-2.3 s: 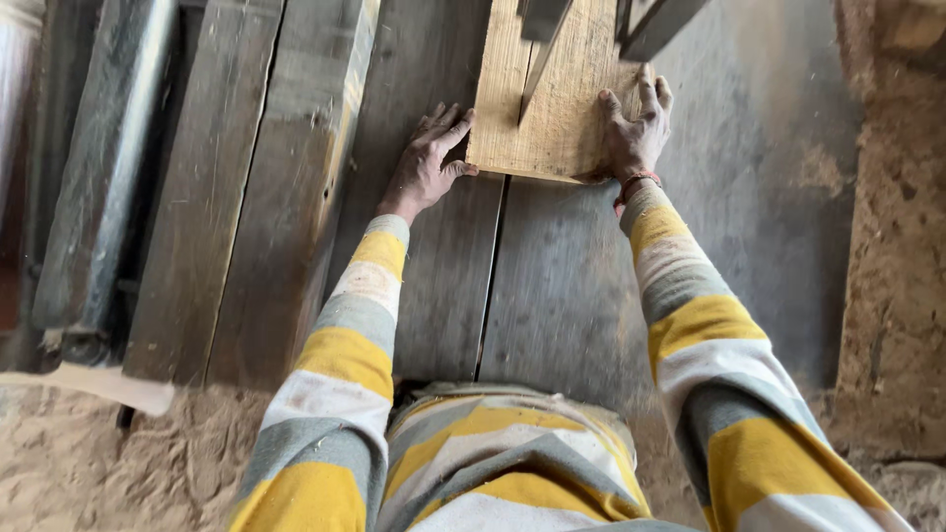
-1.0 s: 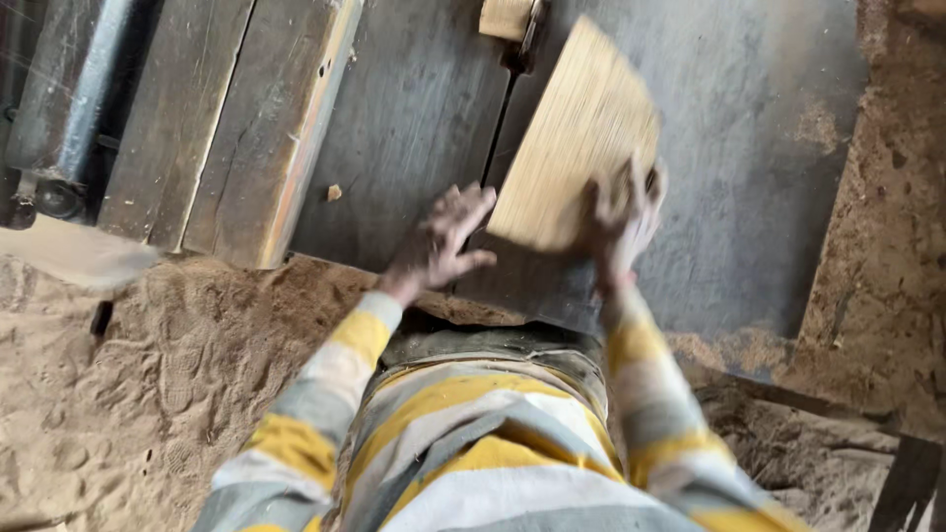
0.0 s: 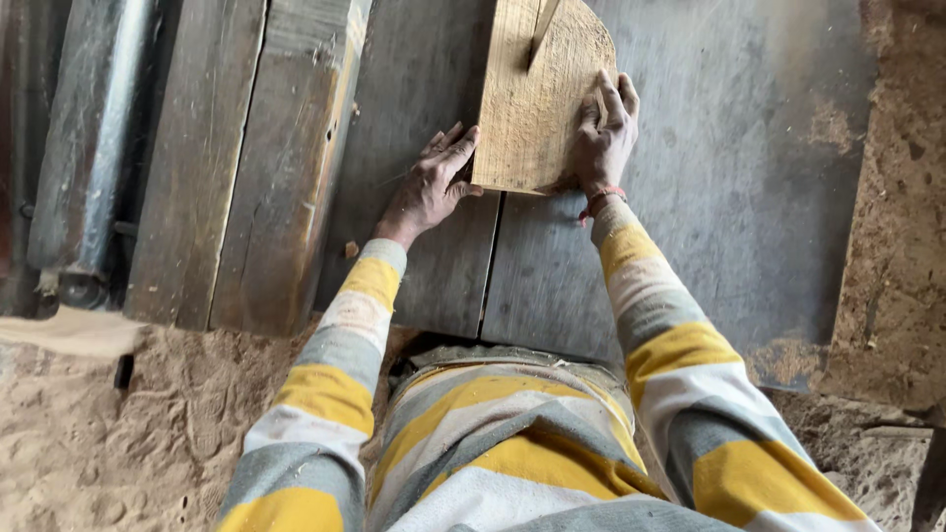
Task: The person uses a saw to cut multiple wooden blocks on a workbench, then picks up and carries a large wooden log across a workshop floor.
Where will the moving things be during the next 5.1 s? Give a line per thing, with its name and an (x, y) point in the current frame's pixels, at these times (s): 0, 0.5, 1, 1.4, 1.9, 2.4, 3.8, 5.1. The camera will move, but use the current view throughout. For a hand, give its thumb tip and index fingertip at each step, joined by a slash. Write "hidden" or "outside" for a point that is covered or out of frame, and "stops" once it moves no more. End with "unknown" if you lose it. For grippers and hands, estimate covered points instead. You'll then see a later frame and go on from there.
wooden block with a curved edge: (541, 96) (552, 28) (573, 26) (583, 125) (516, 167) (530, 116) hidden (805, 96)
pale wooden strip: hidden hidden outside outside outside outside (664, 196) (565, 178)
left hand: (485, 188)/(477, 126) (495, 113)/(490, 46) (433, 95)/(402, 50) (516, 275)/(497, 205) (481, 268)/(466, 208) (493, 214)/(473, 149) (498, 256)/(475, 227) (486, 184)/(454, 119)
right hand: (590, 98)/(604, 70) (607, 22)/outside (612, 9)/(618, 6) (615, 150)/(622, 114) (544, 177)/(574, 152) (530, 210)/(581, 161) (679, 267)/(705, 233) (597, 210)/(622, 160)

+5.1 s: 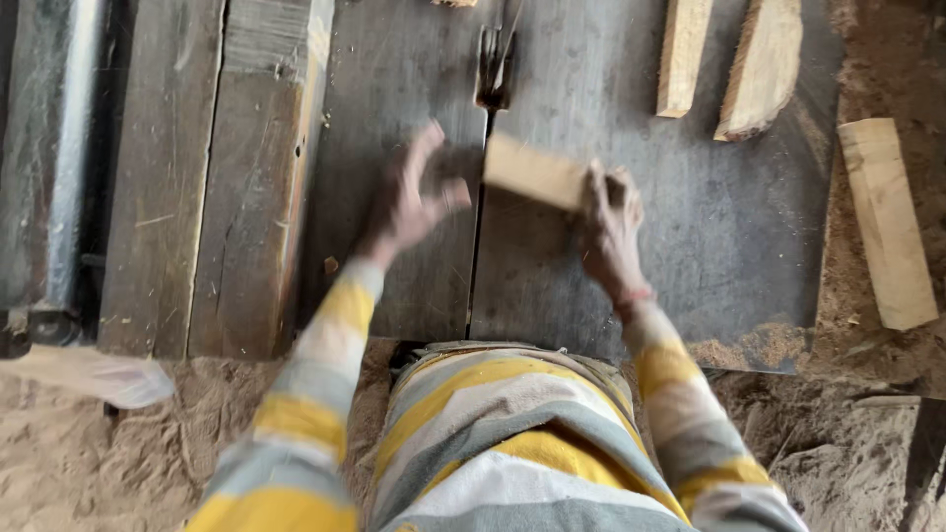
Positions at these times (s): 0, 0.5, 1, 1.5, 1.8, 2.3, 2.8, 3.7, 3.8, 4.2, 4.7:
wooden block with a curved edge: (763, 66) (763, 66) (763, 66) (763, 66) (763, 66) (763, 66) (763, 66) (763, 66) (763, 66) (763, 66) (603, 186)
pale wooden strip: (540, 173) (490, 100) (575, 1) (575, 1) hidden hidden hidden hidden hidden hidden hidden
narrow pale wooden strip: (684, 53) (684, 53) (684, 53) (719, 63) (664, 153) (512, 142) (521, 84) (484, 95) (492, 91) outside hidden
left hand: (459, 185)/(422, 121) (449, 118)/(416, 63) (417, 74)/(372, 34) (421, 160)/(382, 123) (455, 179)/(413, 132) (446, 142)/(420, 114) (452, 91)/(404, 51) (453, 112)/(419, 59) (453, 110)/(416, 49) (384, 44)/(345, 15) (459, 237)/(419, 184)
right hand: (573, 203)/(594, 152) (534, 127)/(570, 65) (643, 80)/(716, 46) (723, 113)/(736, 98) (654, 225)/(666, 209) (580, 170)/(592, 135) (574, 121)/(597, 83) (534, 124)/(545, 85) (537, 115)/(549, 74) (672, 73)/(741, 38) (621, 238)/(668, 190)

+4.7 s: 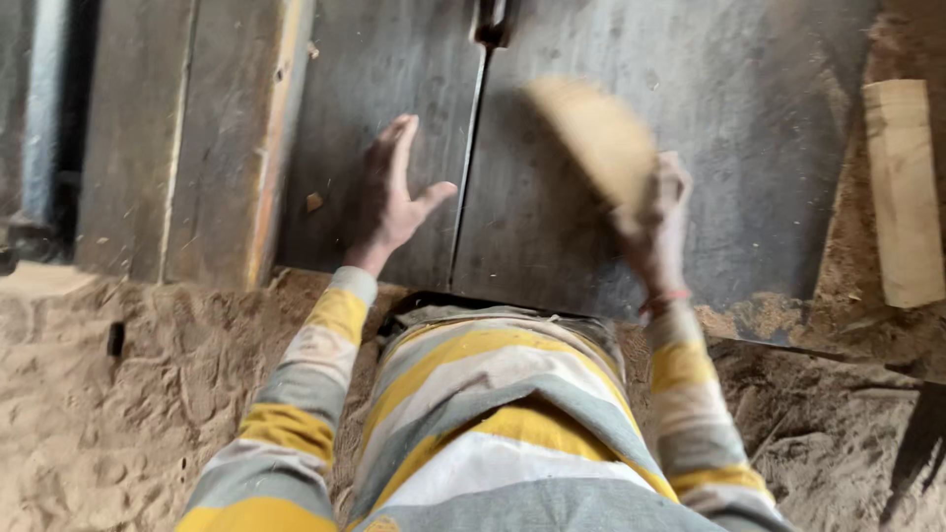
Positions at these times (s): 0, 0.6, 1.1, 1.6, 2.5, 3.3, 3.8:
wooden block with a curved edge: (599, 140) (477, 46) outside hidden hidden hidden hidden
wide pale wooden strip: (903, 192) (903, 192) (903, 192) (901, 190) (518, 110) (591, 82) (483, 42)
left hand: (447, 186)/(406, 126) (434, 84)/(407, 19) outside (419, 158)/(409, 132) (421, 127)/(399, 82) (424, 102)/(394, 52) (428, 63)/(398, 25)
right hand: (616, 201)/(669, 151) (533, 86)/(574, 16) (589, 4)/outside (843, 193)/(907, 185) (563, 140)/(608, 67) (618, 134)/(655, 81) (542, 88)/(584, 27)

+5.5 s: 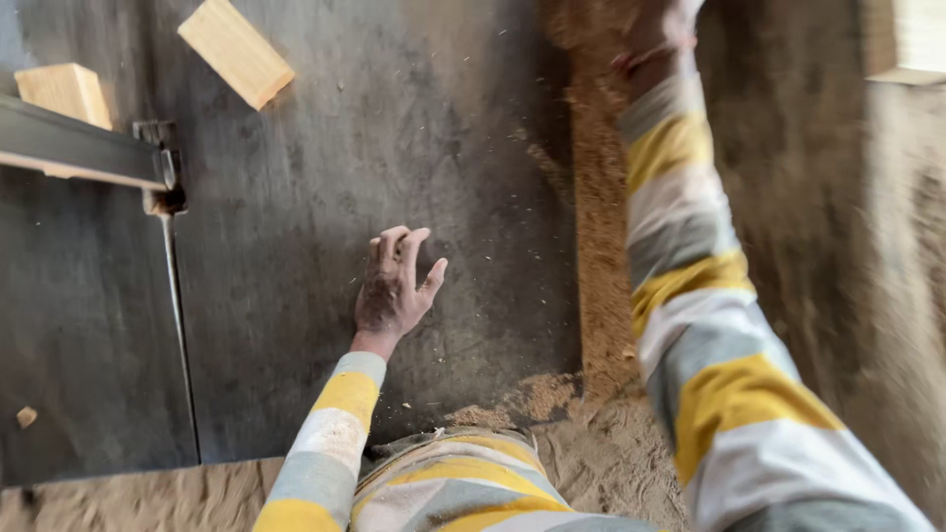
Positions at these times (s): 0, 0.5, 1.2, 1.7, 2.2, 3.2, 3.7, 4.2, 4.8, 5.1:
bark-edged wooden slab: hidden (448, 320) (227, 290) (225, 243) (229, 145) (296, 265) (202, 299) (201, 200) (199, 160) (206, 175)
left hand: (442, 264)/(422, 232) (390, 385)/(351, 319) (242, 417)/(145, 340) (171, 321)/(152, 265) (159, 306)/(142, 260) (242, 459)/(195, 375) (231, 460)/(171, 394) (219, 327)/(159, 281) (142, 464)/(97, 450) (174, 435)/(144, 415)
right hand: outside (553, 344)/(590, 310) (262, 328)/(310, 284) (265, 281)/(283, 243) (252, 152)/(262, 113) (307, 326)/(309, 292) (236, 347)/(257, 308) (246, 256)/(273, 215) (252, 244)/(267, 196) (252, 271)/(275, 219)

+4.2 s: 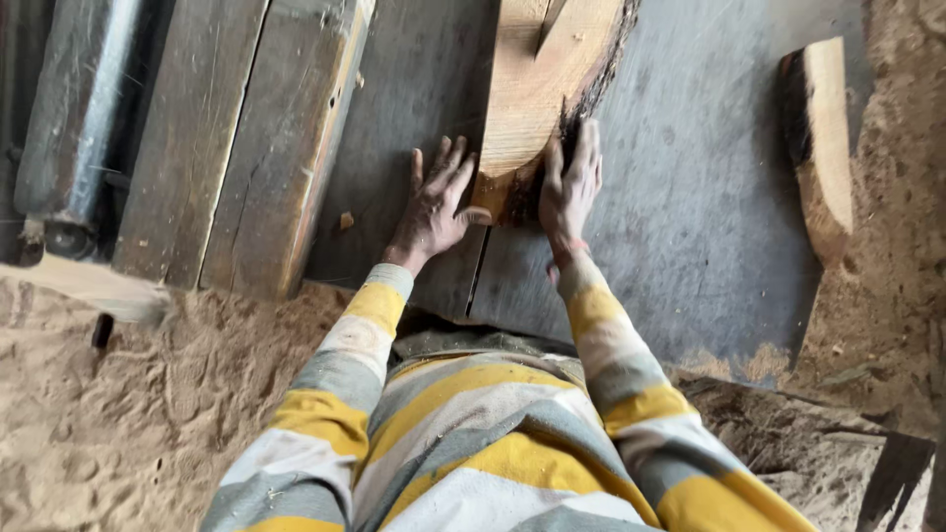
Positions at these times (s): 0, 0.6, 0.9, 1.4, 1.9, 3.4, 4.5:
bark-edged wooden slab: (547, 81) (556, 50) (556, 68) (562, 59) (563, 5) (618, 128) (581, 99)
left hand: (490, 202)/(468, 141) (417, 294)/(379, 269) (446, 278)/(412, 255) (496, 187)/(459, 164) (500, 145)/(459, 107) (482, 229)/(468, 206) (485, 96)/(464, 69)
right hand: (552, 144)/(588, 117) (550, 137)/(579, 100) (537, 162)/(571, 124) (538, 148)/(572, 112) (552, 76)/(585, 38) (604, 130)/(666, 101) (614, 162)/(656, 113)

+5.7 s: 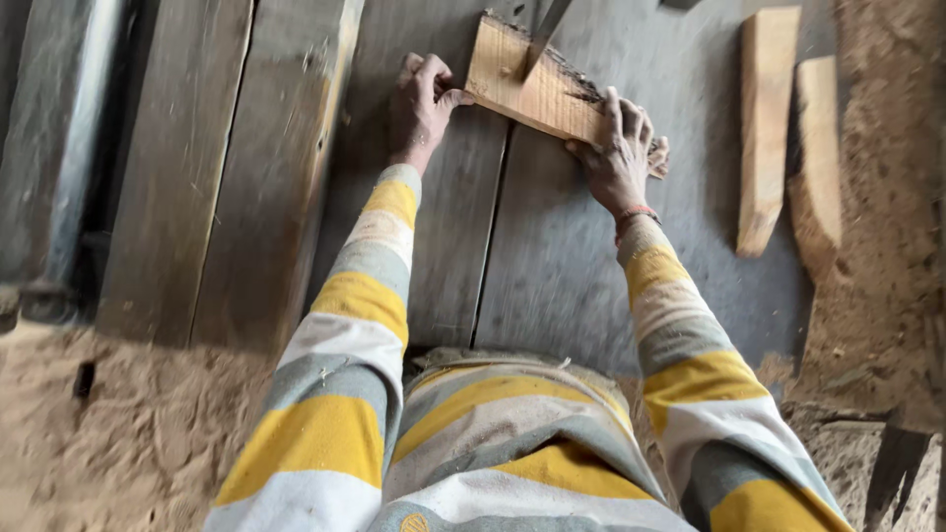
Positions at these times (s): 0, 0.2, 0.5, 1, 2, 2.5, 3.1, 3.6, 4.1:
bark-edged wooden slab: (544, 92) (585, 85) (546, 204) (527, 86) (515, 84) (572, 31) stops
long tapered reddish wooden strip: (766, 127) (766, 127) (766, 127) (766, 127) (766, 127) (763, 119) (550, 175) (594, 98) (515, 165)
left hand: (468, 90)/(444, 79) (445, 59)/(432, 58) (460, 220)/(437, 199) (474, 97)/(444, 78) (479, 101)/(448, 69) (412, 138)/(405, 130) (460, 152)/(437, 126) (452, 47)/(416, 20) (467, 168)/(437, 148)
right hand: (566, 146)/(609, 89) (586, 133)/(623, 85) (573, 253)/(605, 200) (560, 135)/(591, 88) (564, 116)/(594, 80) (730, 180)/(781, 165) (583, 219)/(609, 183) (595, 141)/(620, 104) (558, 201)/(584, 162)

